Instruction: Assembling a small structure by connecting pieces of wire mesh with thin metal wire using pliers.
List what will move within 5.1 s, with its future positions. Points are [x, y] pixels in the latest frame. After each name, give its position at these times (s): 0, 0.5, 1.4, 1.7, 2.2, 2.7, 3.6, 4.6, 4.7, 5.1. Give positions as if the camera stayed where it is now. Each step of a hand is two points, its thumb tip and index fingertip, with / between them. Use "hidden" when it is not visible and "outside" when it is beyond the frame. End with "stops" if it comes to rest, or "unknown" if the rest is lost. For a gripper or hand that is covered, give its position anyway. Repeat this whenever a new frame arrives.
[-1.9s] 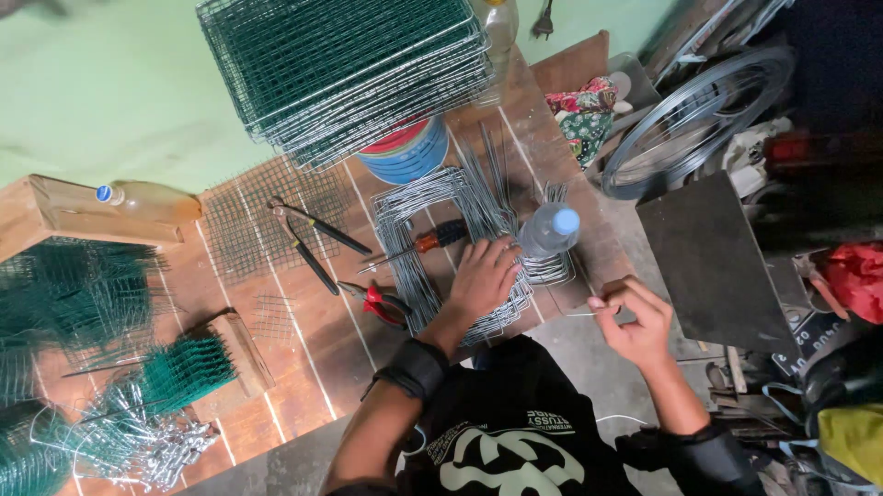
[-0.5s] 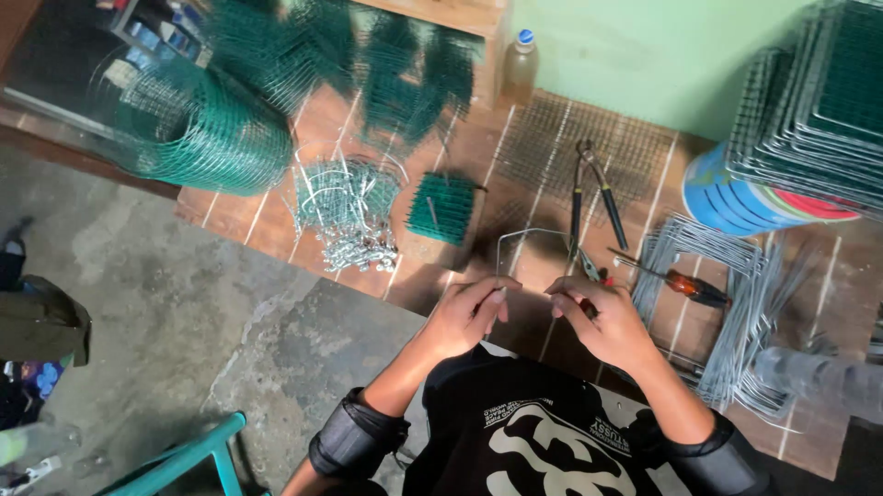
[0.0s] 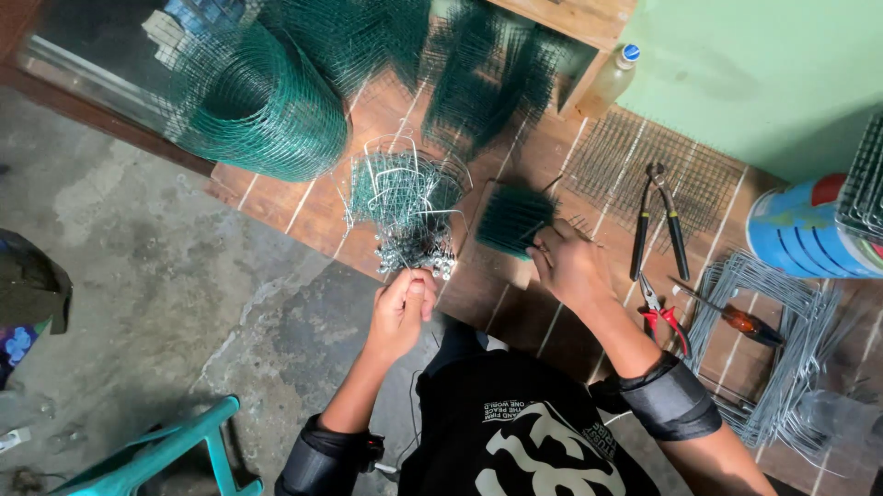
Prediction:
bent silver wire frame: [418, 265] [388, 252] [464, 190] [483, 178] [517, 181] [577, 191] [684, 198] [687, 207] stops
small green wire mesh piece: [541, 231] [520, 218] [545, 212] [555, 209] [549, 212] [574, 214] [666, 222] [669, 235] [670, 238] [676, 236]
left hand: [421, 280]/[430, 290] [389, 253]/[403, 262] [439, 232]/[459, 227] [454, 229]/[474, 228] [483, 231]/[497, 227] [522, 244]/[535, 231] [631, 262]/[636, 255] [629, 262]/[632, 246] [632, 266]/[636, 251] [635, 262]/[643, 247]
right hand: [533, 252]/[541, 243] [520, 244]/[519, 240] [543, 233]/[546, 227] [549, 229]/[562, 232] [568, 226]/[581, 215] [617, 244]/[626, 234] [711, 251]/[722, 248] [712, 269]/[730, 275] [715, 271]/[734, 278] [727, 275]/[749, 262]

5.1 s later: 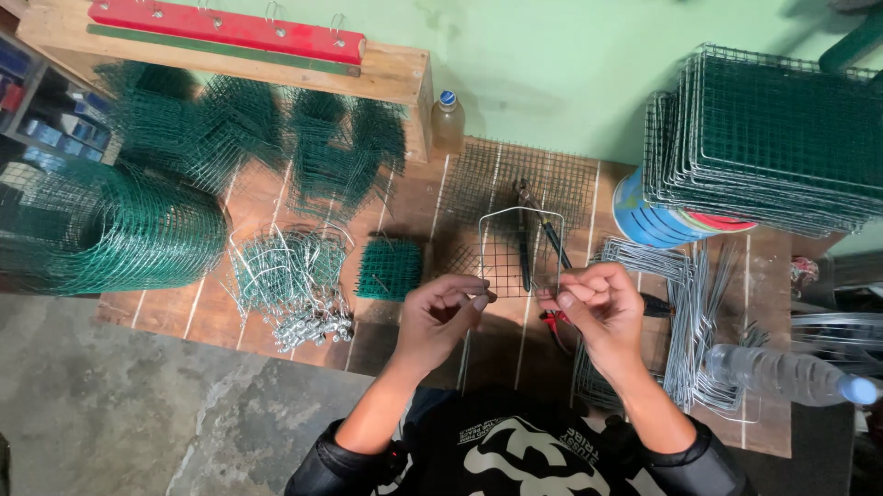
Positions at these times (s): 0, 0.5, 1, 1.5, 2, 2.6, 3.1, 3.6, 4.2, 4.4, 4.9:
left hand: [481, 303]/[486, 286] [481, 303]/[484, 285] [480, 303]/[482, 283] [483, 303]/[483, 285] [484, 303]/[481, 288] [485, 306]/[487, 288] [486, 307]/[486, 291] [490, 307]/[489, 290] [499, 313]/[499, 296] stops
right hand: [565, 296]/[579, 281] [561, 299]/[573, 284] [564, 301]/[577, 284] [568, 299]/[584, 296] [563, 308]/[569, 322] [575, 291]/[560, 287] [574, 295]/[557, 299] [568, 294]/[562, 299] [573, 292]/[571, 294] stops

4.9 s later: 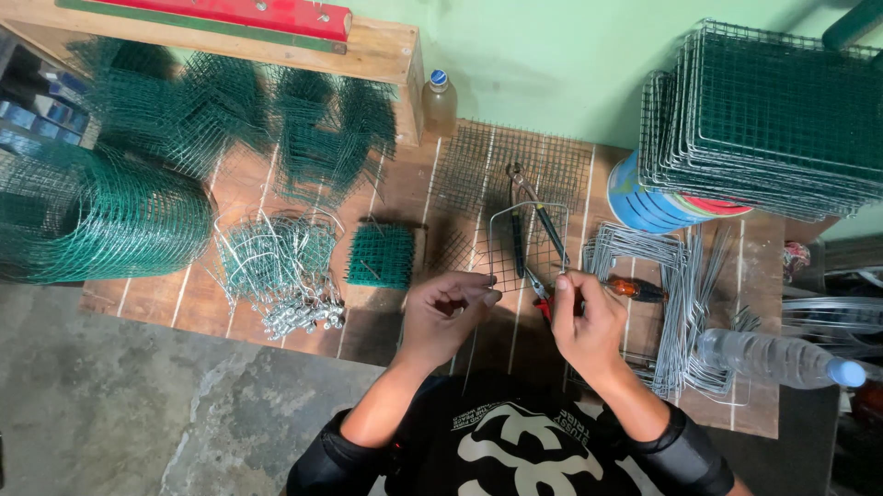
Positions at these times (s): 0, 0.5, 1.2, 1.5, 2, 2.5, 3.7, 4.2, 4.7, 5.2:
bent silver wire frame: [527, 233] [530, 236] [534, 241] [535, 244] [536, 245] [536, 247] [547, 272] [571, 279] [551, 267] [537, 247]
small green wire mesh piece: [520, 258] [516, 261] [513, 270] [514, 271] [513, 272] [513, 276] [528, 299] [561, 307] [545, 295] [515, 275]
left hand: [489, 300]/[492, 282] [485, 295]/[486, 274] [472, 294]/[474, 266] [474, 293]/[477, 267] [472, 289]/[459, 257] [470, 290]/[450, 256] [481, 313]/[490, 310] [517, 320]/[518, 310] [506, 299]/[502, 296] [479, 279]/[474, 277]
right hand: [564, 279]/[566, 280] [558, 282]/[556, 282] [548, 293]/[548, 308] [554, 286]/[549, 301] [550, 293]/[545, 311] [547, 299]/[542, 313] [569, 322]/[563, 329] [599, 327]/[594, 319] [570, 322]/[568, 309] [546, 301]/[552, 311]

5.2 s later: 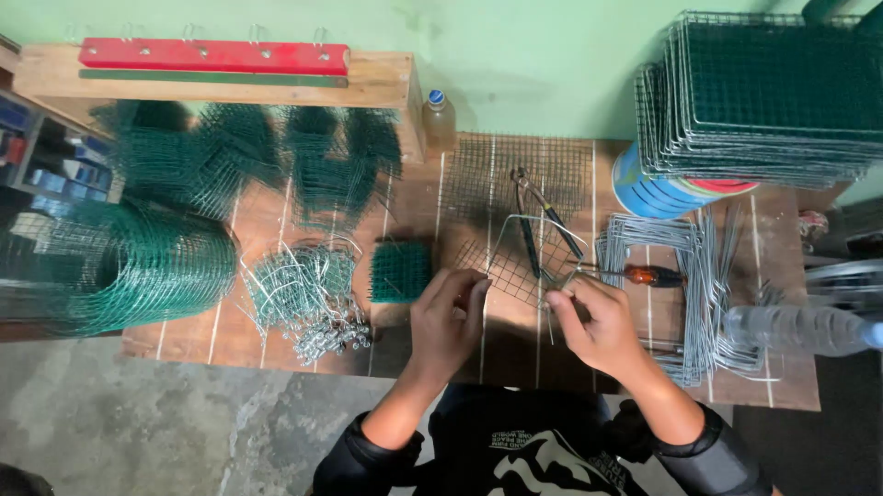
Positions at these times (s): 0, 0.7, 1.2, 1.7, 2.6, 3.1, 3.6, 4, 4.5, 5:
bent silver wire frame: [538, 244] [553, 247] [563, 245] [536, 242] [525, 238] [521, 238] [505, 236] stops
small green wire mesh piece: [520, 273] [526, 279] [537, 274] [533, 263] [519, 259] [516, 257] [506, 253] [503, 254] [498, 259] [494, 259]
left hand: [485, 281]/[479, 279] [501, 289]/[497, 290] [510, 298]/[498, 303] [538, 295]/[542, 266] [545, 287]/[552, 266] [546, 286]/[543, 270] [535, 282]/[532, 269] [537, 280]/[534, 269] [539, 274]/[529, 267] [533, 275]/[521, 263]
right hand: [554, 295]/[561, 305] [582, 271]/[575, 264] [608, 252]/[595, 248] [581, 265]/[581, 237] [571, 267]/[564, 242] [566, 265]/[559, 243] [568, 283]/[559, 247] [566, 280]/[561, 252] [556, 257]/[565, 252] [556, 271]/[546, 261]

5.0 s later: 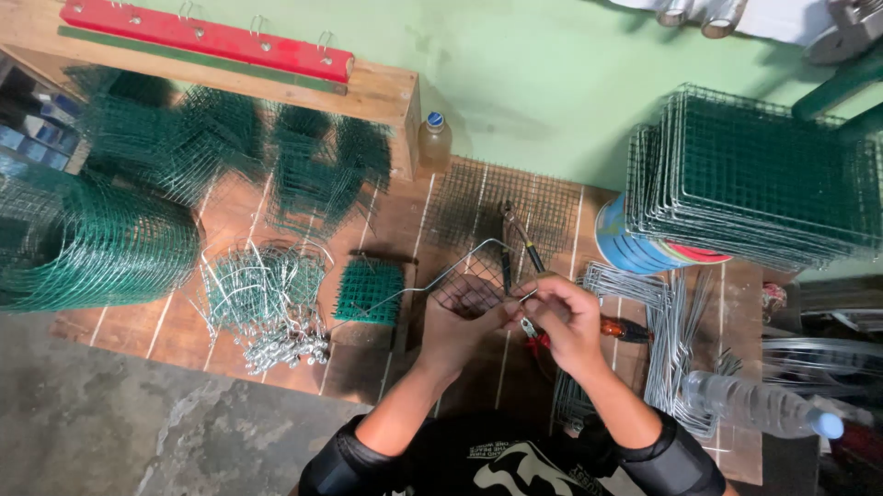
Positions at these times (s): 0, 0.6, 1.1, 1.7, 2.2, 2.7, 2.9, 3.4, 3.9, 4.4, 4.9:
bent silver wire frame: [480, 262] [494, 277] [508, 289] [507, 304] [506, 309] [507, 315] [504, 310] [504, 311] [501, 311] [504, 318] [519, 319]
small green wire mesh piece: [473, 284] [481, 292] [497, 301] [507, 320] [507, 325] [513, 331] [510, 326] [507, 325] [503, 327] [508, 331] [516, 331]
left hand: [510, 306]/[499, 292] [523, 310]/[517, 301] [523, 335]/[521, 309] [502, 296]/[521, 297] [508, 300]/[523, 301] [510, 305]/[521, 303] [510, 301]/[518, 295] [505, 302]/[513, 298] [499, 300]/[511, 295] [505, 302]/[516, 305] [494, 335]/[493, 327]
right hand: [532, 304]/[524, 293] [539, 300]/[536, 298] [554, 284]/[548, 259] [542, 294]/[541, 288] [543, 302]/[539, 290] [546, 311]/[544, 302] [543, 295]/[541, 294] [533, 310]/[534, 307] [532, 305]/[532, 301] [536, 310]/[537, 306] [566, 308]/[566, 307]

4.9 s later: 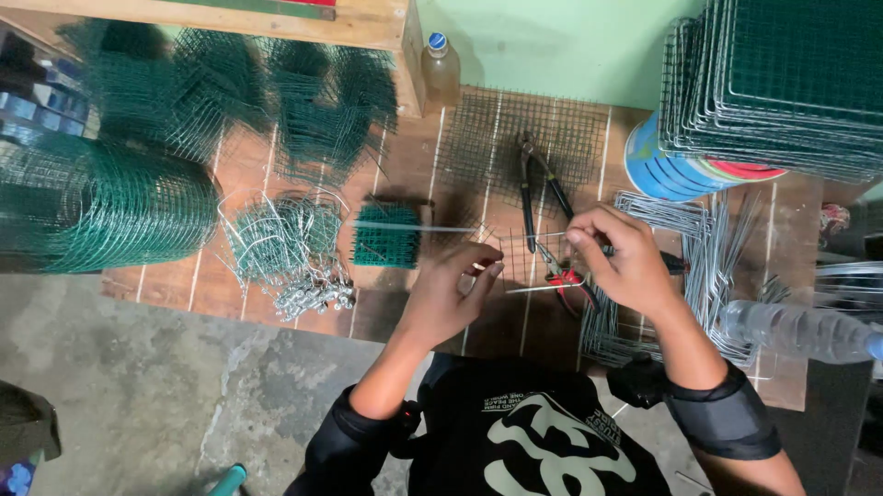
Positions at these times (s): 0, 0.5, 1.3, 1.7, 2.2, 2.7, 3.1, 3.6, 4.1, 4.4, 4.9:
bent silver wire frame: [524, 248] [518, 253] [482, 204] [478, 178] [488, 132] [503, 108] [507, 110] [534, 164] [524, 133] [556, 157] [581, 173]
small green wire mesh piece: [521, 260] [518, 268] [503, 227] [500, 202] [506, 154] [521, 133] [527, 135] [545, 156] [549, 166] [571, 194] [586, 209]
red-handled needle-nose pliers: [563, 277] [563, 277] [554, 276] [553, 268] [565, 262] [555, 252] [555, 253] [557, 258] [576, 252] [582, 260] [587, 263]
left hand: [497, 266]/[496, 258] [505, 314]/[512, 277] [470, 286]/[473, 246] [458, 256]/[468, 216] [472, 222]/[478, 176] [492, 210]/[491, 159] [494, 211]/[496, 160] [494, 210]/[517, 178] [506, 237]/[514, 181] [513, 268]/[527, 207] [522, 284]/[541, 222]
right hand: [575, 233]/[575, 232] [561, 230]/[560, 231] [547, 306]/[560, 271] [554, 294]/[567, 268] [566, 281]/[582, 285] [549, 274]/[559, 266] [550, 274]/[558, 266] [553, 277]/[563, 273] [567, 272]/[578, 259] [577, 270]/[593, 262] [568, 271]/[598, 261]

